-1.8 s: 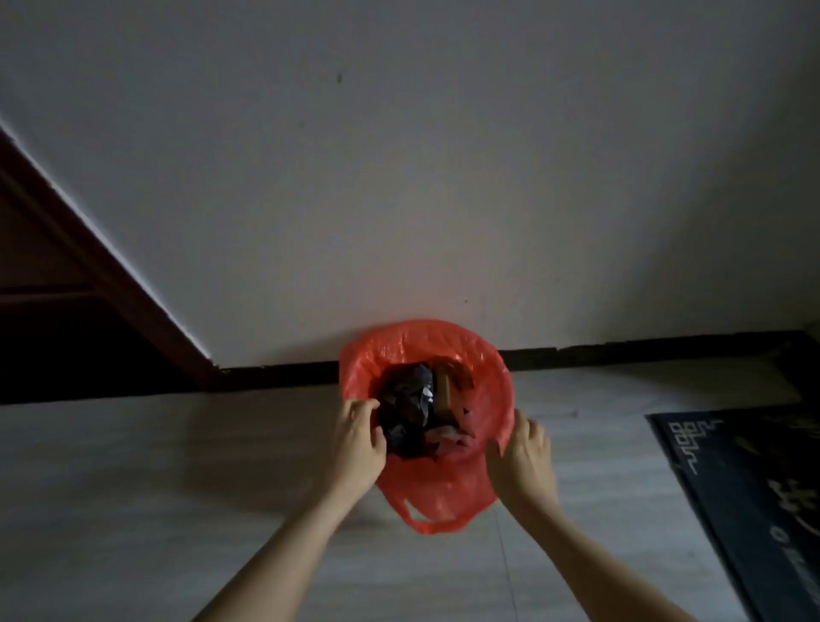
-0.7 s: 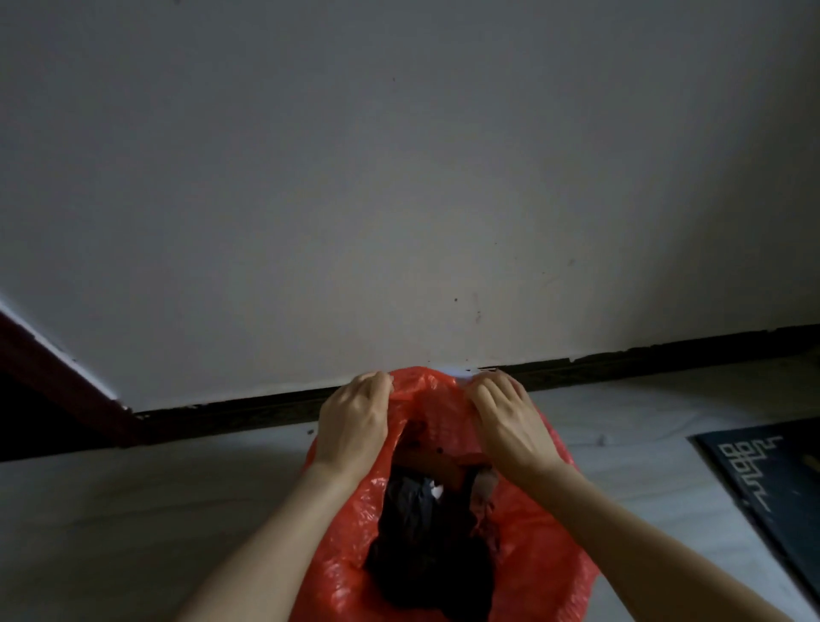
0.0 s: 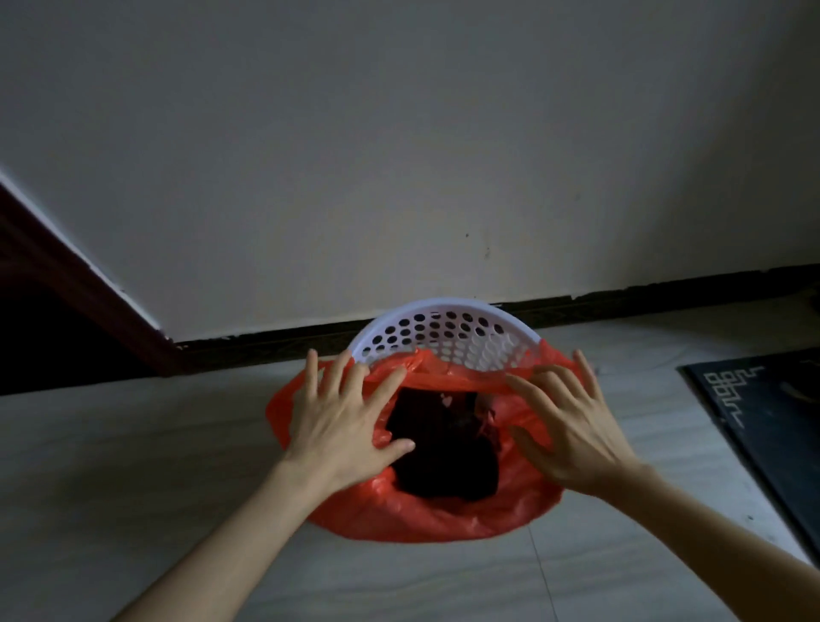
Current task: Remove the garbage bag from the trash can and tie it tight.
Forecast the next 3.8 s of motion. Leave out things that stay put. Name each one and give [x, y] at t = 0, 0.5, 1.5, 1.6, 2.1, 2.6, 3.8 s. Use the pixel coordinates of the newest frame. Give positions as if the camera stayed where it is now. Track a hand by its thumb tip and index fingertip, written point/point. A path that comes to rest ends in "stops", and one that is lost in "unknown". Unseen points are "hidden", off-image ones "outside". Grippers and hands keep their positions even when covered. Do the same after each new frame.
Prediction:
red plastic garbage bag: [436, 445] [437, 452] [411, 384] [401, 377] [412, 380] [416, 391] [394, 394]
left hand: [404, 446]/[392, 370] [421, 466]/[383, 423] [369, 438]/[370, 423] [362, 428]/[357, 417] [382, 400]/[373, 401] [409, 461]/[396, 430] [380, 505]/[392, 477]
right hand: [509, 422]/[509, 376] [529, 401]/[553, 372] [472, 434]/[460, 413] [455, 430]/[445, 414] [477, 412]/[493, 348] [498, 402]/[519, 362] [414, 426]/[443, 392]

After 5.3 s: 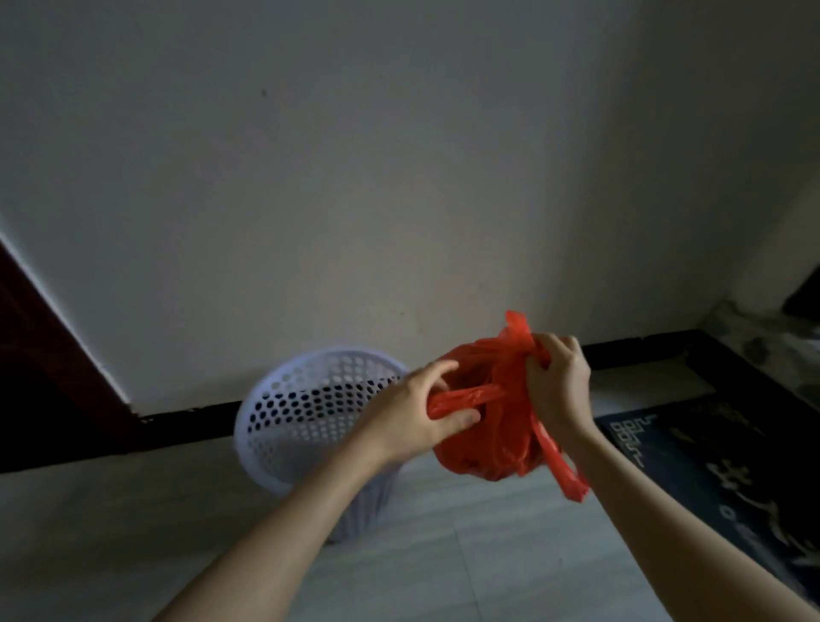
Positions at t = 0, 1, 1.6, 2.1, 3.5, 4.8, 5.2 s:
red plastic garbage bag: [489, 410] [571, 455] [586, 453] [553, 457] [541, 473] [542, 492] [540, 499]
left hand: [474, 405]/[464, 367] [536, 335]/[522, 305] [562, 335]/[557, 340] [503, 454]/[492, 368] [519, 419]/[493, 401] [521, 412]/[534, 418] [527, 419]/[533, 429]
right hand: [538, 358]/[524, 341] [616, 393]/[611, 391] [642, 369]/[691, 338] [666, 419]/[678, 379] [576, 447]/[571, 437] [567, 442]/[569, 439] [576, 466]/[564, 453]

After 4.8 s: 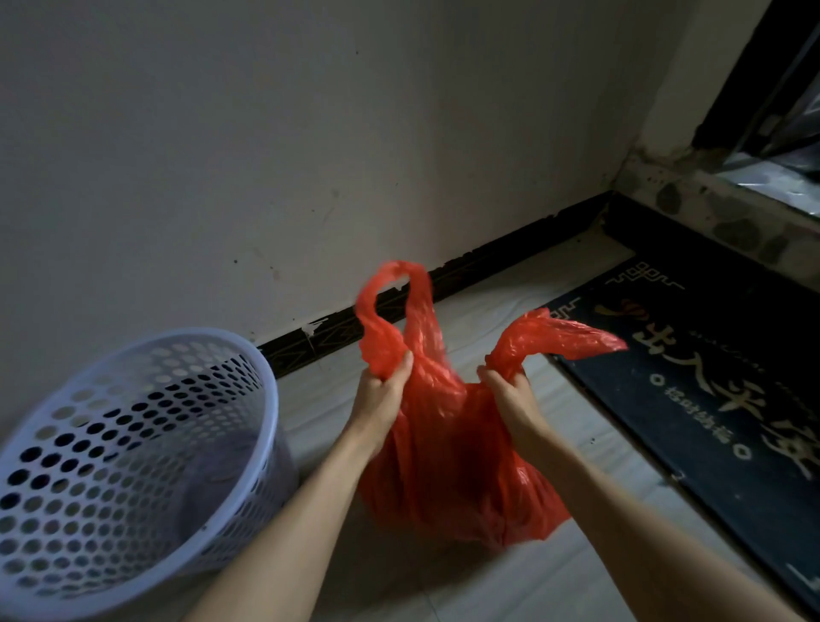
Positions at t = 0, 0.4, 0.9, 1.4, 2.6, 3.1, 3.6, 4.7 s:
red plastic garbage bag: [455, 442] [455, 448] [456, 432] [455, 462] [446, 455] [451, 455] [448, 454] [444, 445]
left hand: [413, 352]/[429, 355] [422, 357]/[429, 370] [439, 384]/[453, 367] [458, 409]/[466, 413] [449, 355]/[452, 379] [422, 363]/[454, 390] [400, 365]/[441, 381] [430, 422]/[438, 403]
right hand: [477, 369]/[478, 366] [494, 392]/[479, 380] [465, 361]/[461, 378] [515, 367]/[517, 368] [446, 405]/[435, 364] [467, 344]/[431, 392] [500, 350]/[492, 348] [473, 379]/[451, 392]

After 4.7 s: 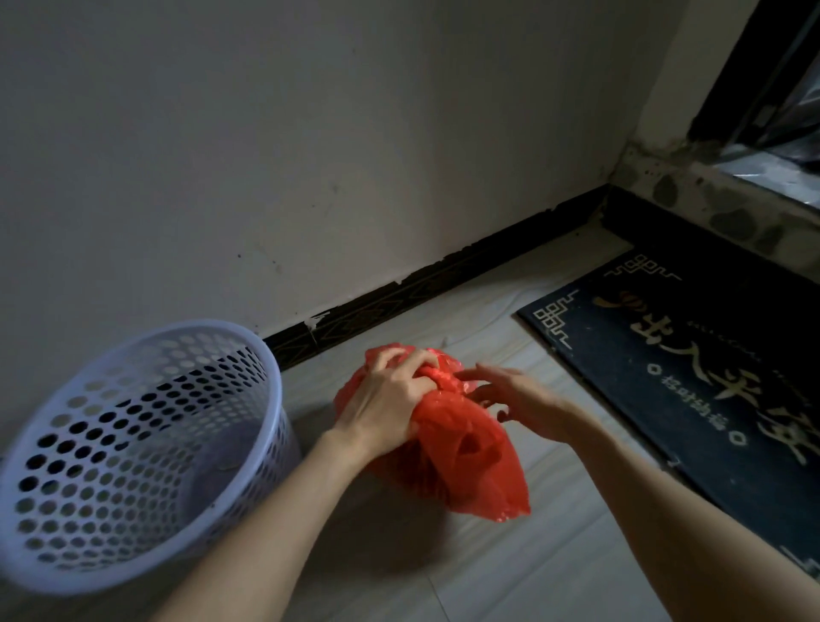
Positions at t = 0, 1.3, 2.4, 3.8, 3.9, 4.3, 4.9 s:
red plastic garbage bag: [442, 430] [467, 444] [456, 428] [464, 454] [465, 457] [449, 474] [455, 436]
left hand: [428, 408]/[436, 390] [435, 405]/[422, 395] [386, 349]/[425, 370] [494, 407]/[438, 365] [491, 402]/[445, 377] [460, 393]/[457, 419] [422, 366]/[441, 382]
right hand: [470, 366]/[449, 380] [503, 375]/[492, 353] [546, 384]/[542, 343] [503, 377]/[511, 379] [502, 370]/[505, 376] [481, 397]/[480, 344] [545, 341]/[540, 331]

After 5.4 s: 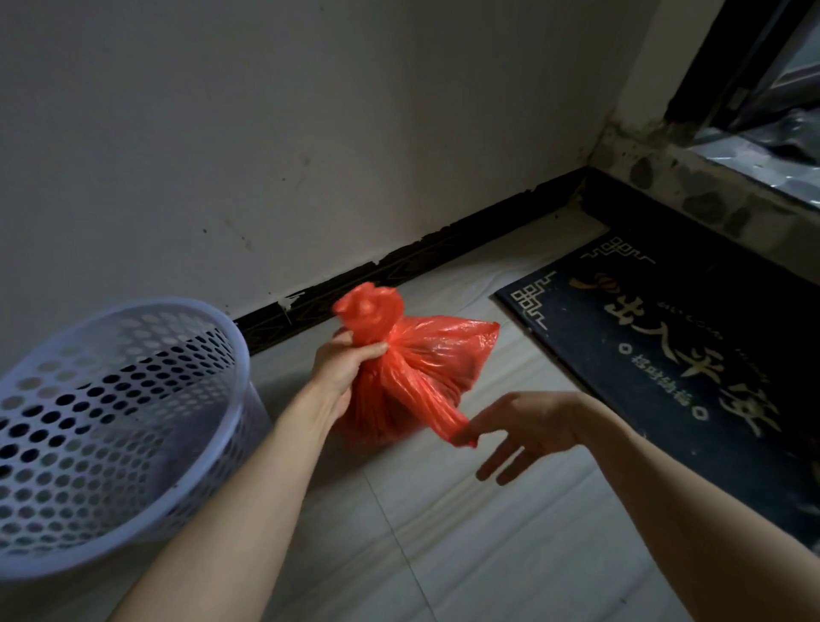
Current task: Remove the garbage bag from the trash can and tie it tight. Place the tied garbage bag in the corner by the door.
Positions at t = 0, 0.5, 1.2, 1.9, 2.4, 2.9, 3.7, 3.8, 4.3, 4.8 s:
red plastic garbage bag: [410, 372] [443, 427] [398, 416] [419, 432] [390, 403] [406, 413] hidden hidden hidden hidden
left hand: [391, 352]/[384, 332] [399, 391]/[436, 385] [370, 349]/[386, 316] [400, 374]/[420, 353] [390, 384]/[409, 362] [400, 402]/[388, 401] unknown
right hand: [466, 431]/[456, 443] [472, 348]/[443, 327] [430, 361]/[418, 360] [453, 367]/[444, 367] [428, 381]/[424, 356] [435, 385]/[441, 381] unknown

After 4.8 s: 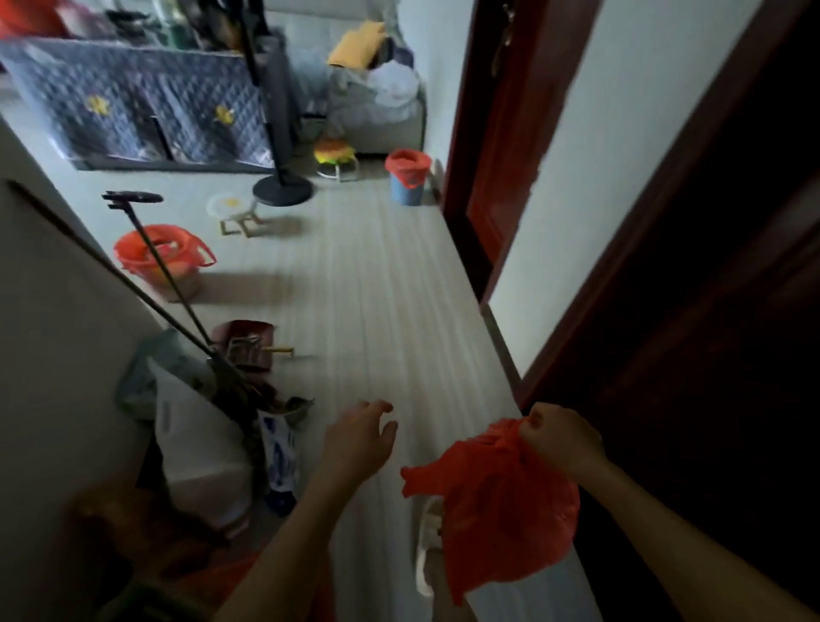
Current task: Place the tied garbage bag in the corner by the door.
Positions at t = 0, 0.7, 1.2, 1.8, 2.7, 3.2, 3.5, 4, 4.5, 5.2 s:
red plastic garbage bag: [502, 503] [341, 185] [267, 105] [130, 72] outside outside outside outside outside [49, 41]
left hand: [396, 420]/[390, 400] [283, 171]/[279, 173] [222, 89]/[220, 92] [78, 55]/[72, 55] outside outside outside outside outside [31, 28]/[31, 18]
right hand: [521, 423]/[534, 437] [349, 158]/[346, 161] [267, 87]/[266, 91] [128, 55]/[127, 59] outside outside outside outside outside [54, 38]/[55, 41]

